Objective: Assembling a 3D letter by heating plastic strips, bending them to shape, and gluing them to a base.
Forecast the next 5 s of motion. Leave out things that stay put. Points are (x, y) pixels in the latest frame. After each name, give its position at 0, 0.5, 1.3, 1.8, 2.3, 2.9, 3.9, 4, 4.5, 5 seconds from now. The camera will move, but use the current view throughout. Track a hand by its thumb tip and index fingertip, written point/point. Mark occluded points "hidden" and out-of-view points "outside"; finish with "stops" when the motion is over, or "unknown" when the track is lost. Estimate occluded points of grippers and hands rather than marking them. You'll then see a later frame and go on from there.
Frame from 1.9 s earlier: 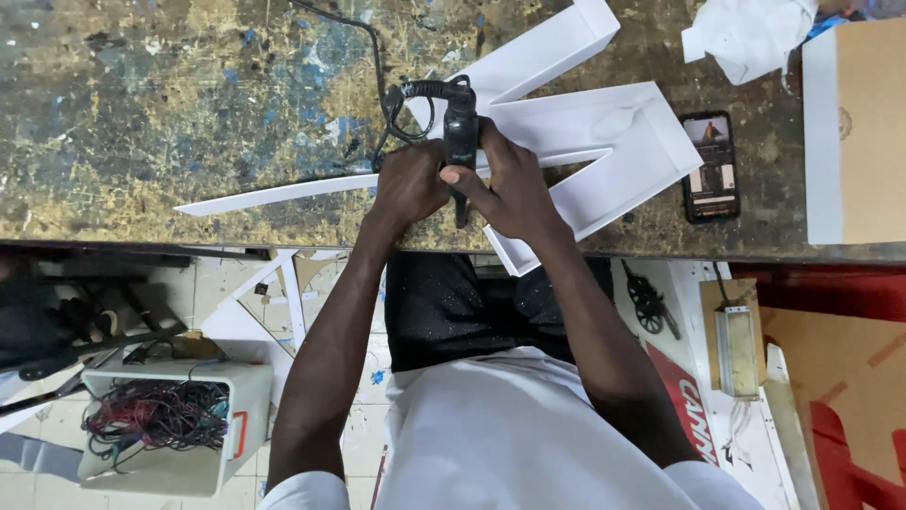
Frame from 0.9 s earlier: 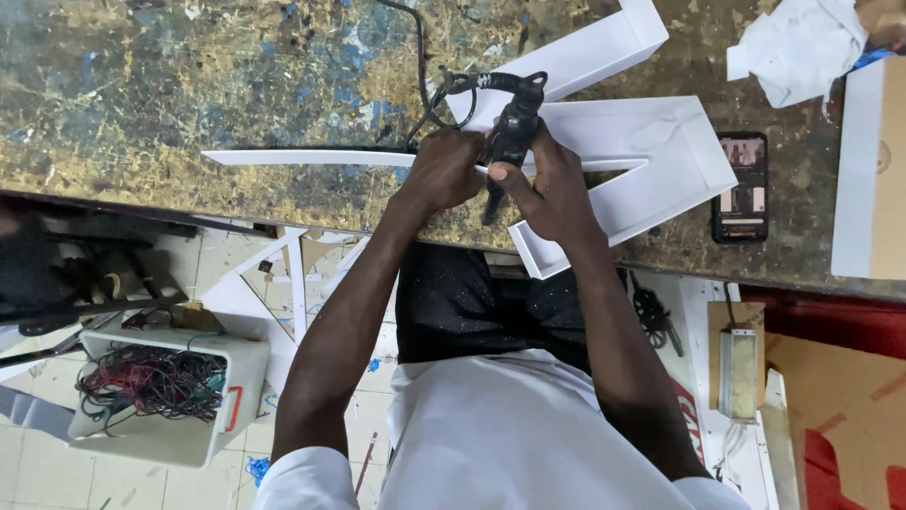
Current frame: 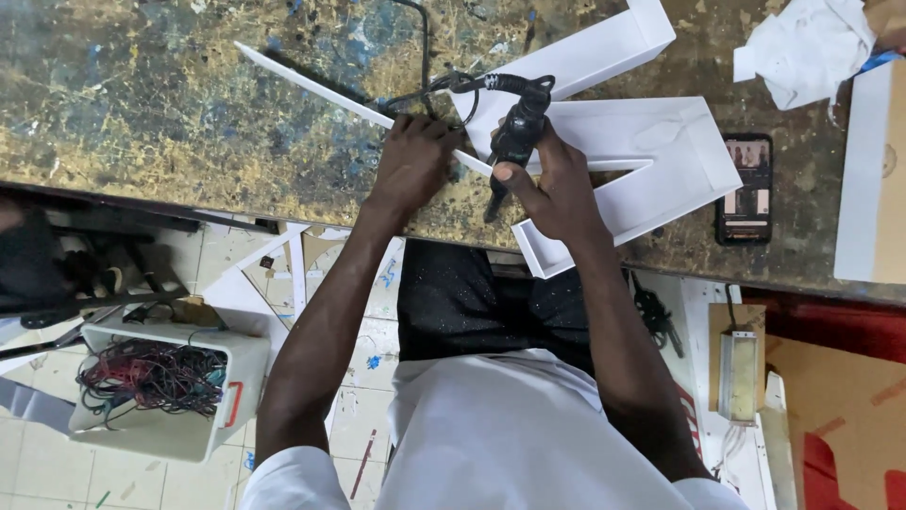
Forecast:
white plastic 3D letter N: (595, 130) (595, 130) (595, 130) (595, 130) (571, 155) (603, 155) (584, 164) stops
black corded hair straightener: (518, 139) (509, 139) (524, 127) (516, 64) outside outside (417, 24) stops
white plastic edging strip: (365, 111) (376, 77) (387, 73) (399, 64) (392, 105) (388, 123) (396, 119) (401, 124) (407, 141) (408, 147)
left hand: (453, 159)/(457, 147) (445, 144)/(458, 111) (453, 145)/(471, 98) (449, 135)/(480, 103) (450, 161)/(469, 133) (443, 184)/(463, 162) (467, 186)/(473, 182) (467, 189)/(475, 188) (475, 208)/(477, 198) (484, 222)/(476, 211)
right hand: (500, 166)/(509, 116) (501, 164)/(500, 133) (499, 165)/(501, 135) (499, 163)/(504, 132) (577, 58)/(567, 34) (463, 40)/outside (516, 228)/(520, 223) (520, 232)/(524, 230) (528, 240)/(535, 238) (531, 242)/(535, 239)

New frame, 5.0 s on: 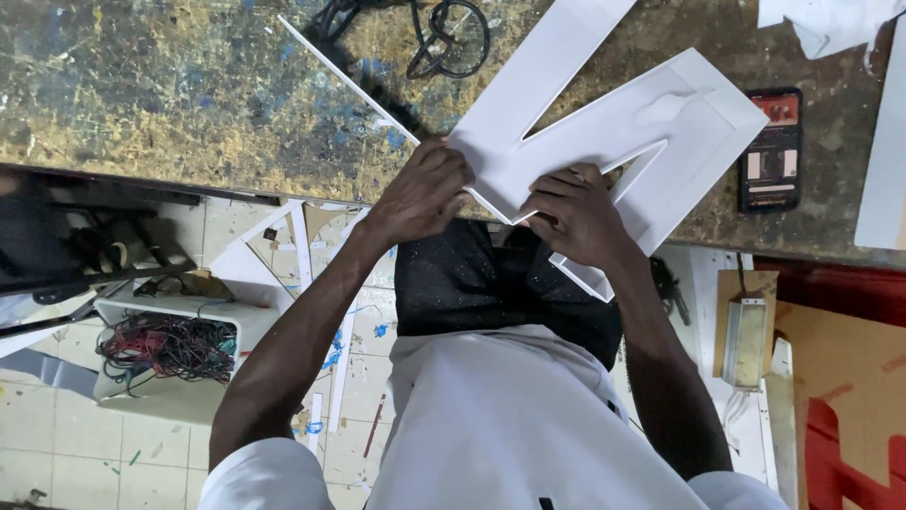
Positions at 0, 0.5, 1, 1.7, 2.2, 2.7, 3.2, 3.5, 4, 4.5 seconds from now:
white plastic 3D letter N: (583, 137) (587, 142) (596, 144) (585, 141) (595, 123) (596, 112) stops
small white glue bottle: (662, 108) (662, 108) (693, 119) (641, 131) (562, 183) (545, 171) (547, 158) (537, 155) (541, 155) (595, 153)
left hand: (473, 197)/(465, 185) (472, 198)/(470, 185) (473, 199)/(468, 193) (478, 199)/(467, 189) (475, 200)/(472, 196) (472, 201)/(471, 195) (462, 204)/(471, 202) (463, 202)/(473, 198) (464, 210)/(471, 203) (468, 195)/(475, 189)
right hand: (523, 216)/(528, 214) (524, 219)/(529, 217) (685, 126)/(710, 108) (618, 142)/(658, 88) (543, 194)/(546, 164) (533, 181)/(529, 148) (532, 169)/(532, 140) (522, 164)/(521, 133) (531, 165)/(525, 138) (583, 164)/(620, 149)

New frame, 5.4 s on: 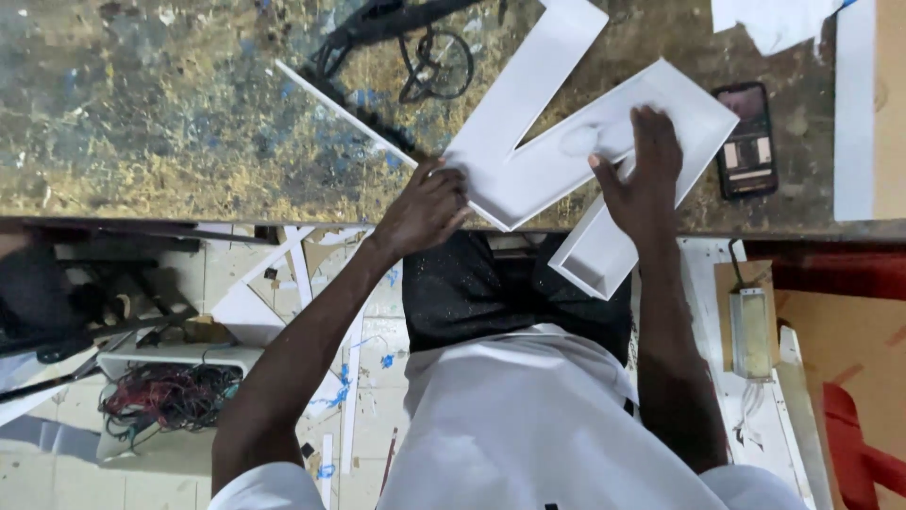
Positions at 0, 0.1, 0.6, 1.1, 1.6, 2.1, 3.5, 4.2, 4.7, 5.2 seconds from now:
white plastic 3D letter N: (566, 153) (567, 154) (567, 153) (581, 161) (567, 144) (571, 144) (571, 146) (570, 143) (573, 139) (564, 112)
black corded hair straightener: (394, 21) (394, 21) (394, 21) (394, 21) (394, 21) (394, 21) outside outside outside outside
white plastic edging strip: (385, 143) (384, 144) (384, 152) (387, 147) (386, 151) (385, 152) (389, 162) (391, 162) (392, 155) (395, 173)
left hand: (474, 209)/(465, 199) (475, 207)/(463, 204) (474, 212)/(461, 209) (475, 214)/(465, 211) (476, 211)/(465, 207) (476, 211)/(469, 205) (467, 212)/(472, 206) (476, 213)/(472, 202) (479, 213)/(479, 199) (493, 203)/(485, 198)
right hand: (591, 160)/(631, 114) (598, 168)/(640, 130) (593, 165)/(620, 134) (617, 182)/(630, 158) (615, 155)/(621, 126) (619, 156)/(629, 127) (408, 76)/(340, 61) (642, 7)/outside (618, 142)/(638, 110) (606, 99)/(621, 60)

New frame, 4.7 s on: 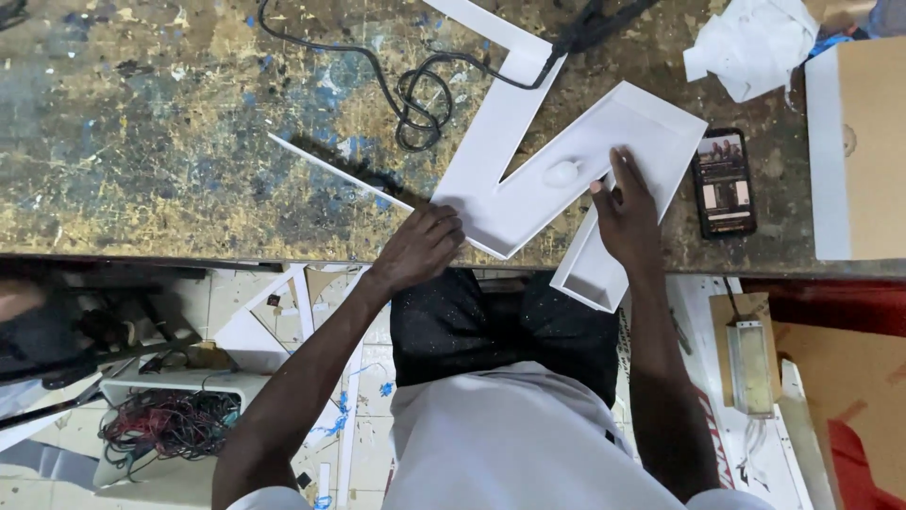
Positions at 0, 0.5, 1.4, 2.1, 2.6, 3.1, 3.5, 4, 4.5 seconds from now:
white plastic 3D letter N: (552, 177) (542, 152) (539, 148) (540, 146) (541, 146) (541, 145) (541, 143) (537, 146) (534, 149)
small white glue bottle: (562, 171) (562, 171) (562, 171) (562, 171) (562, 171) (562, 171) (562, 171) (562, 171) (535, 150)
left hand: (463, 247)/(463, 234) (477, 237)/(470, 232) (437, 225)/(435, 217) (434, 220)/(428, 211) (428, 224)/(426, 215) (433, 222)/(428, 215) (431, 218)/(426, 215) (422, 224)/(420, 224) (429, 221)/(424, 220)
right hand: (595, 180)/(614, 149) (583, 139)/(596, 103) (508, 225)/(508, 224) (508, 226)/(505, 222) (509, 223)/(503, 220) (512, 225)/(502, 221) (519, 214)/(513, 208) (542, 157)/(561, 121) (551, 166)/(557, 127)

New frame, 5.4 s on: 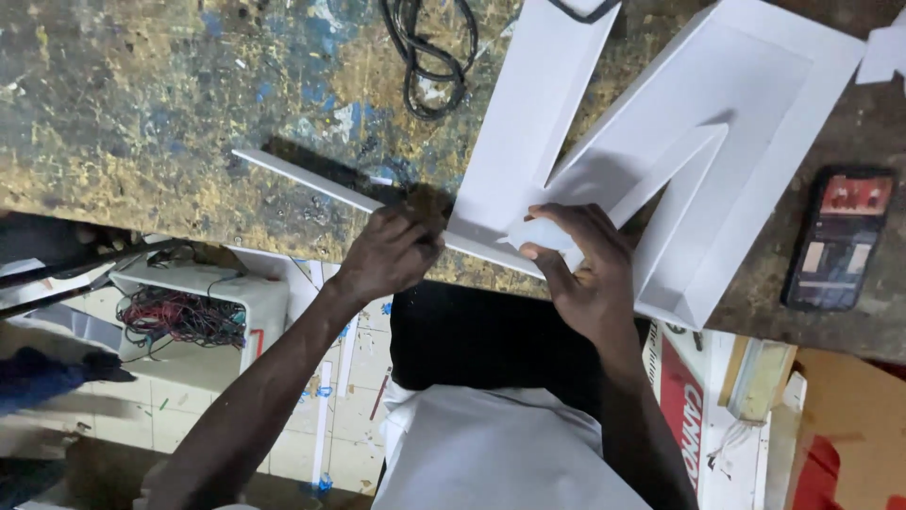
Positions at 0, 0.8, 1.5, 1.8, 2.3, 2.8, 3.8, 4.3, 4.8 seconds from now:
white plastic 3D letter N: (623, 142) (627, 140) (629, 144) (628, 142) (629, 138) (619, 148) (636, 188) (662, 178) (686, 162)
small white glue bottle: (546, 238) (521, 184) (496, 176) (545, 186) (559, 187) (767, 304) outside stops
white plastic edging strip: (368, 205) (367, 202) (370, 207) (371, 208) (371, 206) (367, 201) (369, 222) (401, 237) (424, 240)
left hand: (443, 247)/(437, 246) (437, 253)/(437, 249) (438, 255)/(439, 250) (441, 248)/(436, 250) (442, 244)/(434, 248) (438, 239)/(424, 246) (459, 253)/(444, 244) (484, 262)/(470, 255) (512, 263)/(501, 256)
right hand: (522, 240)/(530, 203) (502, 208)/(514, 177) (488, 211)/(495, 183) (522, 221)/(536, 191) (532, 221)/(546, 191) (666, 268)/(722, 260) (710, 270)/(785, 236) (750, 262)/(804, 222) (818, 249)/(859, 237)

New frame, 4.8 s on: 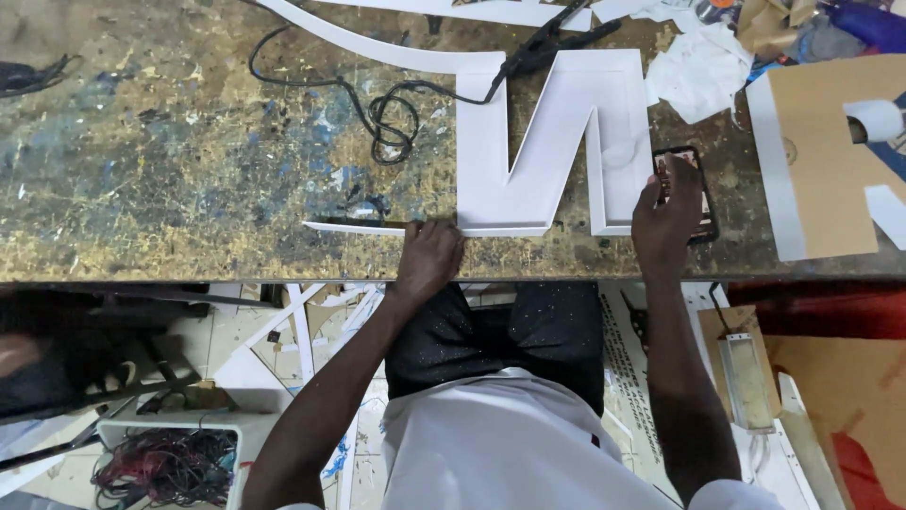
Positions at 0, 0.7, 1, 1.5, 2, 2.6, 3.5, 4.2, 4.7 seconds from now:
white plastic edging strip: (402, 232) (410, 229) (409, 231) (409, 229) (411, 229) (431, 232) (404, 228) (422, 230) (426, 227)
left hand: (467, 240)/(459, 238) (465, 246)/(462, 239) (465, 244)/(463, 236) (471, 240)/(464, 236) (472, 239)/(463, 238) (508, 236)/(508, 222) (460, 244)/(472, 220) (490, 239)/(491, 225) (370, 245)/(360, 216)
right hand: (652, 178)/(662, 158) (539, 227)/(532, 226) (539, 225)/(531, 225) (540, 224)/(531, 224) (522, 223)/(521, 221) stops

